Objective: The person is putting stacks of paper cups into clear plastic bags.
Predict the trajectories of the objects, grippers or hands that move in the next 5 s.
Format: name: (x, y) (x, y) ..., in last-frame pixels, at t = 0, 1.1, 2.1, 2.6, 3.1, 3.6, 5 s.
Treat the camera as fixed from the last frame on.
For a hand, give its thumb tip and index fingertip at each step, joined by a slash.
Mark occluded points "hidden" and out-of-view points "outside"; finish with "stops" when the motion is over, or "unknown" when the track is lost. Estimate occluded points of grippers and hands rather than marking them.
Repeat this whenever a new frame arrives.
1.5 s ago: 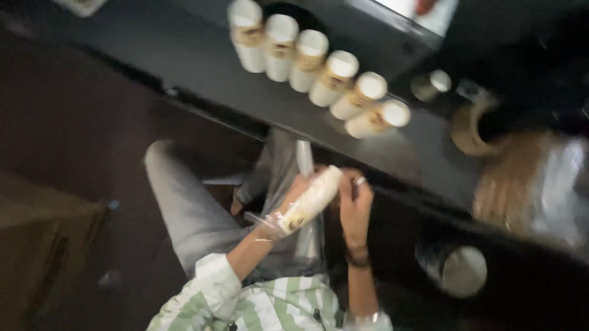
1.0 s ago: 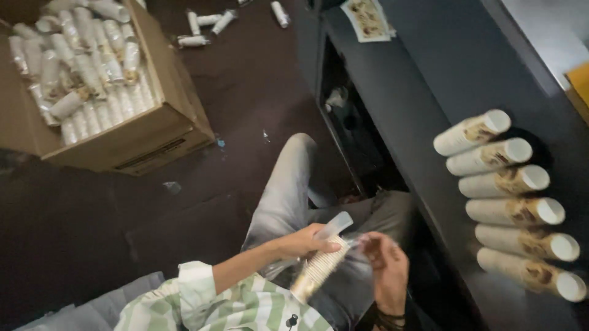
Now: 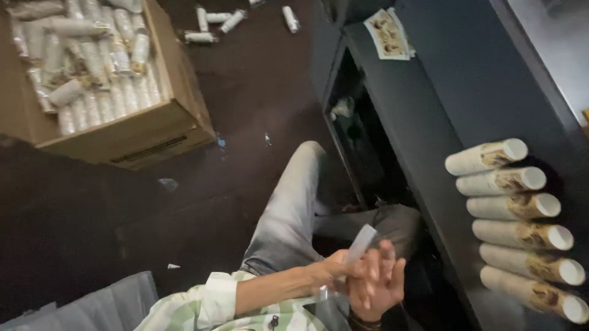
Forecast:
stack of paper cups: (532, 292) (532, 292) (532, 292) (532, 292) (532, 292) (540, 297) (178, 93)
bundle of clear plastic bags: (348, 262) (338, 241) (324, 233) (354, 202) (353, 275) (471, 279) (179, 166)
clear plastic bag: hidden (366, 256) (367, 235) (368, 236) (345, 287) (520, 296) (178, 93)
left hand: (366, 266)/(377, 264) (359, 260)/(366, 249) (330, 225)/(343, 229) (357, 231)/(358, 232) (357, 277)/(356, 280) (519, 287)/(515, 290) (176, 142)/(188, 137)
right hand: (402, 273)/(379, 245) (374, 254)/(377, 268) (403, 252)/(400, 238) (391, 251)/(385, 244) (352, 285)/(351, 274) (588, 306)/outside (383, 256)/(388, 241)

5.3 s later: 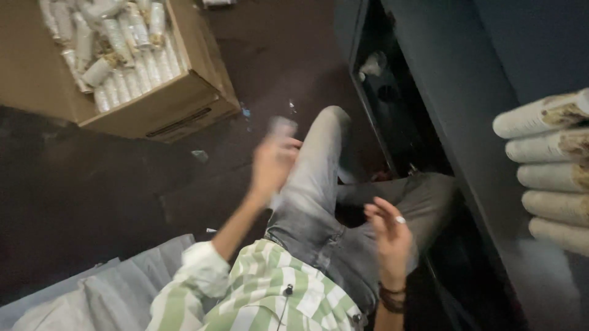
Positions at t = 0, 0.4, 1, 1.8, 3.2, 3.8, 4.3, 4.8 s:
stack of paper cups: (561, 235) (561, 235) (561, 235) (561, 235) (349, 241) hidden hidden hidden
bundle of clear plastic bags: (279, 152) (352, 214) (364, 211) (386, 232) (355, 196) (266, 150) (371, 208) (373, 219)
clear plastic bag: hidden (386, 226) (382, 219) (399, 266) (350, 237) hidden hidden hidden
left hand: (291, 150)/(292, 137) (381, 227)/(387, 219) (384, 220)/(387, 219) (409, 251)/(409, 254) (366, 215)/(373, 211) (304, 165)/(300, 136) (382, 217)/(382, 220) (397, 221)/(398, 227)
right hand: (376, 216)/(379, 201) (402, 227)/(395, 233) (417, 225)/(411, 212) (443, 278)/(438, 272) (383, 220)/(391, 207) (376, 209)/(381, 195) (411, 225)/(399, 235) (411, 228)/(410, 208)

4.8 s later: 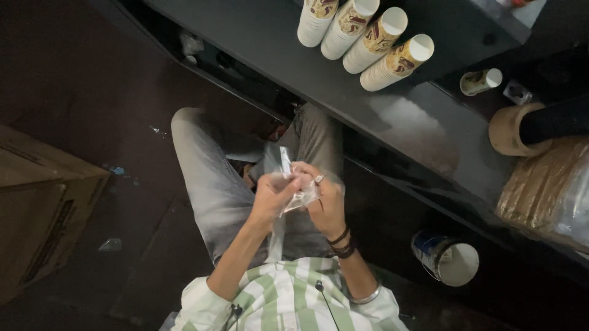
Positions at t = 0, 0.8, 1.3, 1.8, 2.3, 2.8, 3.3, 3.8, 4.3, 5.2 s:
stack of paper cups: (397, 63) (397, 63) (379, 103) (277, 250) (272, 241) hidden hidden hidden hidden hidden
stack of paper cups: (375, 41) (375, 41) (375, 41) (375, 41) (375, 41) (375, 41) (375, 41) (375, 41) (375, 41) (356, 107)
bundle of clear plastic bags: (281, 193) (286, 186) (321, 153) (277, 197) (244, 216) (191, 196) (279, 182) (273, 189) (272, 190) (302, 141)
clear plastic bag: (300, 195) (313, 210) (383, 95) (280, 243) (272, 238) hidden hidden hidden hidden hidden
clear plastic bag: hidden hidden hidden hidden hidden hidden (296, 191) (293, 205) (282, 209) (354, 108)
left hand: (298, 180)/(304, 183) (311, 189)/(316, 192) (343, 119)/(350, 116) (294, 204)/(297, 200) (254, 213)/(257, 202) (226, 210)/(215, 179) (285, 182)/(290, 191) (295, 192)/(301, 182) (288, 191)/(290, 198) (321, 123)/(328, 123)
right hand: (307, 181)/(294, 166) (338, 188)/(334, 188) (380, 98)/(391, 90) (297, 211)/(290, 222) (285, 208)/(278, 187) (257, 194)/(255, 177) (305, 181)/(304, 183) (290, 190)/(291, 173) (299, 201)/(295, 206) (356, 108)/(366, 96)

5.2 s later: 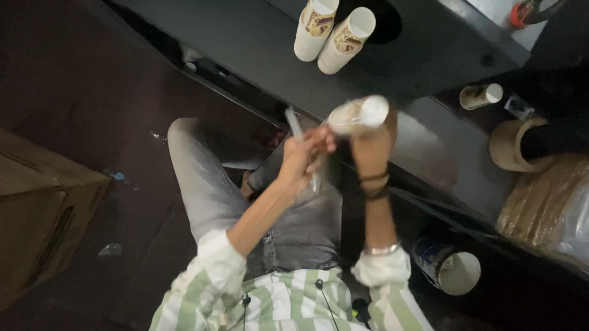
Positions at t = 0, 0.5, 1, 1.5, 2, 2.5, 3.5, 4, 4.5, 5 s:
stack of paper cups: (357, 116) (271, 263) (269, 247) hidden hidden hidden hidden hidden hidden hidden
stack of paper cups: (346, 40) (346, 40) (346, 40) (346, 40) (374, 60) (398, 73) stops
stack of paper cups: (316, 28) (316, 28) (316, 28) (316, 28) (343, 40) (368, 54) (372, 55) stops
bundle of clear plastic bags: (303, 149) (271, 200) (240, 234) (174, 164) (284, 120) (291, 121) (318, 144) (330, 102) (312, 104) (287, 94)
clear plastic bag: (355, 117) (274, 256) (270, 243) hidden hidden hidden hidden hidden hidden hidden
left hand: (322, 131)/(329, 131) (290, 212)/(293, 207) (255, 223)/(260, 211) (197, 148)/(188, 134) (358, 69)/(342, 33) (363, 88)/(345, 56) (352, 129)/(361, 108) (338, 90)/(356, 77) (315, 80)/(337, 64) (288, 72)/(308, 53)
right hand: (357, 116)/(367, 105) (289, 220)/(285, 234) (281, 220)/(280, 196) (451, 124)/(449, 120) (442, 127)/(440, 124) (438, 126)/(436, 120) outside unknown

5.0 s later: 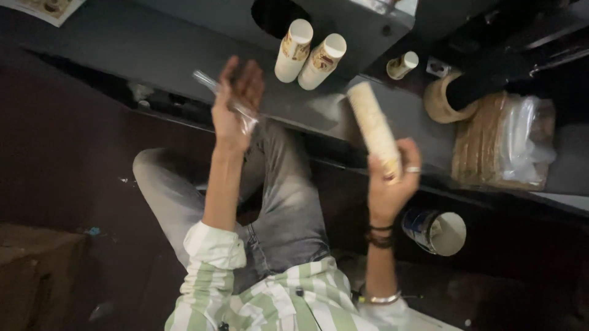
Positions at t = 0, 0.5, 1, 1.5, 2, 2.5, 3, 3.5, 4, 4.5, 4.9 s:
stack of paper cups: (375, 131) (388, 71) (348, 66) (349, 58) (343, 75) (343, 75) (343, 78) (425, 84) (362, 105) (370, 102) (351, 83)
short stack of paper cups: hidden hidden hidden hidden (382, 93) (404, 61) (405, 55) stops
bundle of clear plastic bags: (228, 101) (231, 85) (215, 64) (217, 64) (201, 57) (198, 51) (198, 55) (198, 56) stops
left hand: (222, 80)/(238, 59) (205, 50)/(217, 41) (212, 56)/(217, 34) (207, 54)/(214, 34) (204, 55)/(219, 36) (201, 47)/(218, 31) (196, 50)/(217, 32) (204, 51)/(218, 33) stops
right hand: (372, 156)/(400, 143) (371, 74)/(408, 54) (335, 78)/(360, 48) (345, 66)/(376, 32) (368, 98)/(395, 85) (381, 70)/(432, 49) (330, 86)/(346, 73) (394, 95)/(441, 82) (339, 114)/(373, 102) (354, 103)/(371, 94) (336, 86)/(359, 76)

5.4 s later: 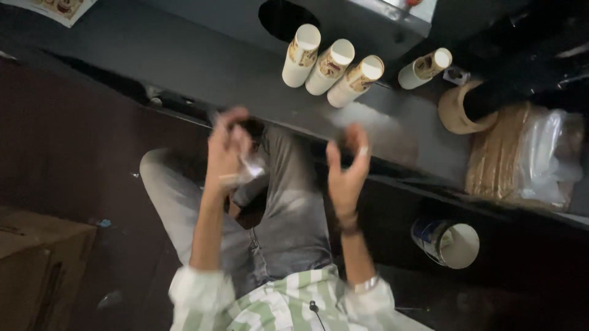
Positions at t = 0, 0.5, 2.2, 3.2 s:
stack of paper cups: (355, 82) (355, 82) (355, 82) (331, 129)
bundle of clear plastic bags: (237, 152) (247, 209) (234, 223) (292, 173)
clear plastic bag: hidden hidden (280, 212) (333, 126)
left hand: (244, 133)/(243, 113) (266, 214)/(245, 182) (276, 208)/(280, 201) (307, 149)/(312, 149)
right hand: (330, 146)/(355, 125) (271, 191)/(272, 188) (304, 199)/(303, 201) (333, 125)/(347, 112)

